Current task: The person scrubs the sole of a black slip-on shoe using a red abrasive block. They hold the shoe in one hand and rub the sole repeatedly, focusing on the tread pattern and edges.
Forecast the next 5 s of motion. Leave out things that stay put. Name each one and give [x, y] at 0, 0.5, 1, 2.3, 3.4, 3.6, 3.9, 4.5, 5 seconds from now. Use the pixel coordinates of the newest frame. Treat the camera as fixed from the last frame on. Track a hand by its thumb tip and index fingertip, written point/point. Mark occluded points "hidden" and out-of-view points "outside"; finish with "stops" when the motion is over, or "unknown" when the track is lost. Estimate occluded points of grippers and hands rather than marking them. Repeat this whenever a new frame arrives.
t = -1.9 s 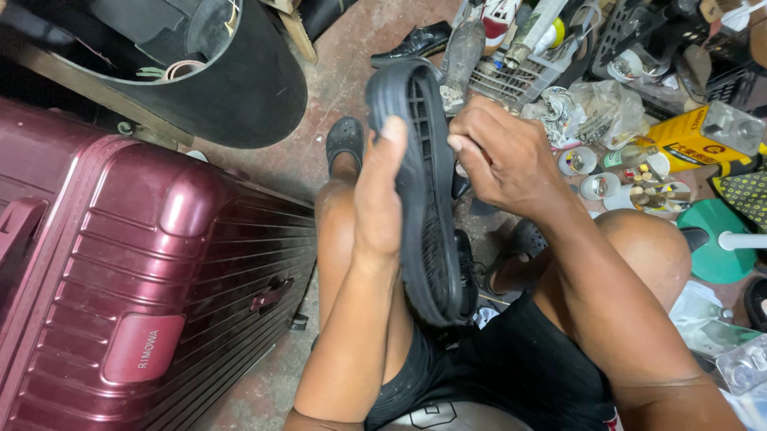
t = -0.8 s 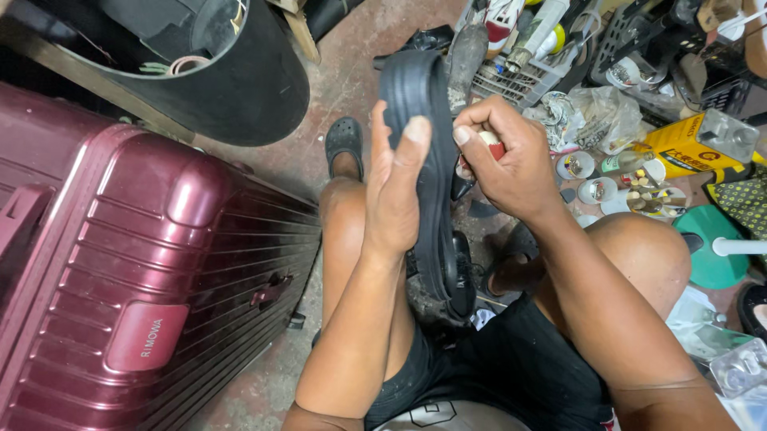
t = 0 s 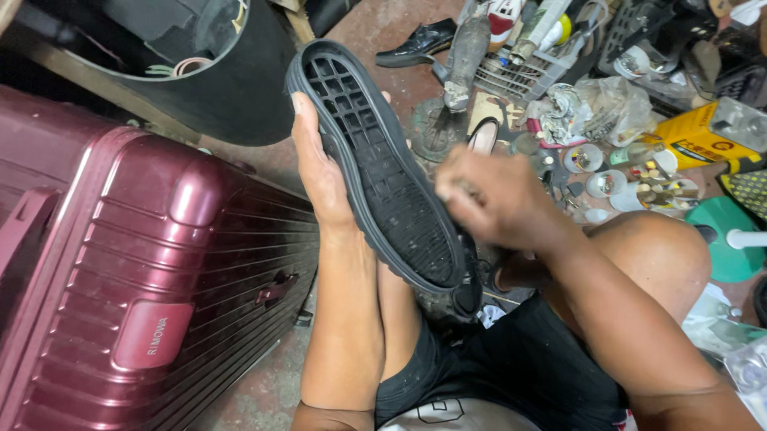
black rubber shoe sole: [379, 170] [416, 173] [375, 155] [440, 212] [428, 201] [418, 206] [414, 201] [419, 196] [420, 204]
red abrasive block: [481, 144] [478, 145] [468, 168] [487, 117] [487, 141] [477, 179] [471, 171] [476, 128] [485, 131]
left hand: [289, 93]/[371, 89] [391, 108]/[406, 84] [290, 89]/[370, 82] [377, 115]/[424, 64] [392, 115]/[432, 77] [372, 104]/[419, 63] [360, 103]/[412, 63] [368, 107]/[419, 69] [374, 101]/[433, 72]
right hand: [446, 190]/[446, 180] [447, 133]/[452, 127] [448, 165]/[449, 154] [484, 115]/[482, 105] [488, 141]/[477, 147] [476, 161]/[466, 163] [475, 155]/[468, 158] [488, 130]/[479, 130] [498, 129]/[488, 128]

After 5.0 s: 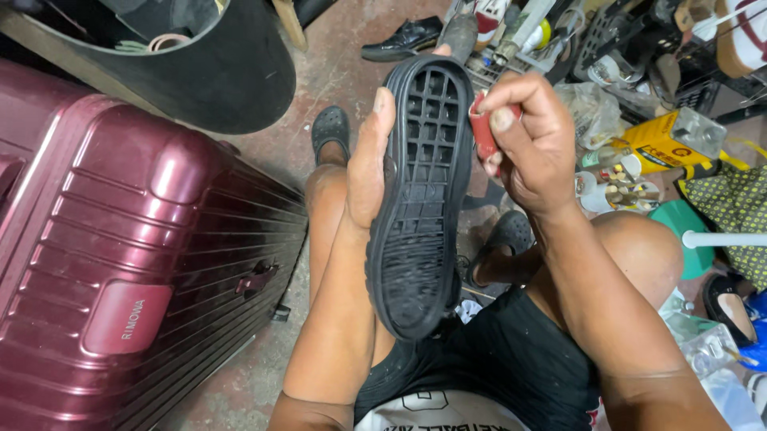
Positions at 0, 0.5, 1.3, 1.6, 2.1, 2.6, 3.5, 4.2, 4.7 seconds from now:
black rubber shoe sole: [421, 195] [420, 193] [435, 200] [426, 214] [430, 226] [426, 239] [325, 48] [365, 51] [408, 65]
red abrasive block: [489, 126] [478, 178] [493, 110] [494, 105] [519, 64] [503, 91] [489, 104] [488, 152] [492, 125]
left hand: [381, 85]/[443, 62] [378, 87]/[429, 61] [407, 109]/[444, 69] [402, 100]/[471, 121] [412, 105]/[480, 124] [431, 125]/[482, 136] [352, 122]/[394, 57] [338, 92]/[414, 60] [360, 89]/[441, 77]
right hand: [503, 124]/[492, 123] [477, 164]/[472, 168] [490, 111]/[489, 103] [488, 105]/[491, 93] [518, 56]/[524, 47] [501, 79]/[502, 68] [493, 82]/[495, 72] [464, 142]/[467, 140] [468, 122]/[472, 123]

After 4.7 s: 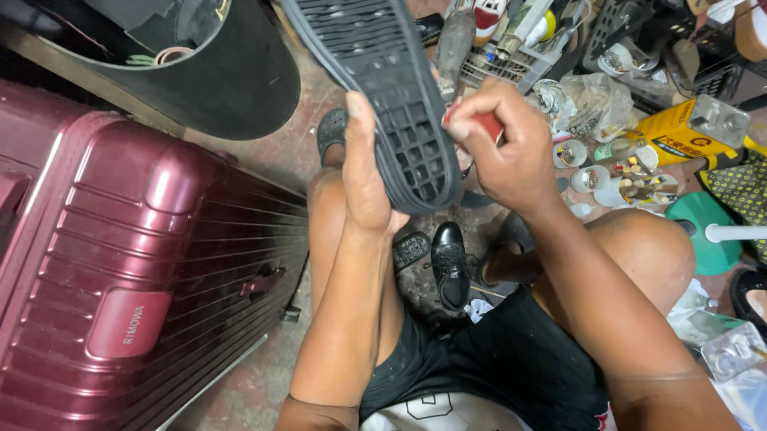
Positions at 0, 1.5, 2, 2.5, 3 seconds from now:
red abrasive block: [479, 126] [497, 121] [475, 144] [483, 107] [478, 117]
left hand: [343, 101]/[424, 82] [345, 92]/[419, 91] [376, 108]/[434, 101] [388, 122]/[440, 106] [405, 122]/[444, 105]
right hand: [454, 125]/[459, 125] [499, 114]/[495, 110] [471, 112]/[471, 118] [474, 95]/[478, 104] [477, 92]/[479, 98]

